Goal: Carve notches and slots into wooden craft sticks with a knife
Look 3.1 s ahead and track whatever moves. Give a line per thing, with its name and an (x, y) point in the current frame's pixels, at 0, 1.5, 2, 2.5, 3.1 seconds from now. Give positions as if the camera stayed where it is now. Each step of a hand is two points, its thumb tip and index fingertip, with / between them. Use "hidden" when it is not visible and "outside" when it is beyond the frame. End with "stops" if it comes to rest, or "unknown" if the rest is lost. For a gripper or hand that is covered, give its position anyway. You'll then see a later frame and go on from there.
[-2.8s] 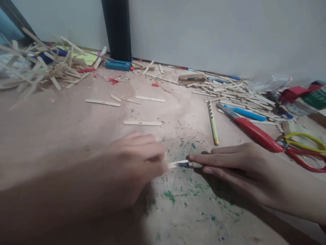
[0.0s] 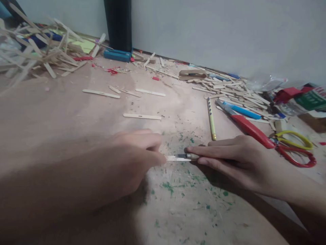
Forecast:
craft knife with pale handle: (195, 157) (193, 170) (192, 171) (191, 172) (191, 169)
wooden craft stick: (171, 159) (163, 167) (167, 172) (166, 172) (165, 175)
left hand: (143, 158)/(148, 172) (176, 193)/(170, 156) (175, 203)/(171, 153) (178, 202)/(168, 160) (173, 167)/(172, 157)
right hand: (196, 158)/(176, 156) (200, 170)/(181, 174) unknown

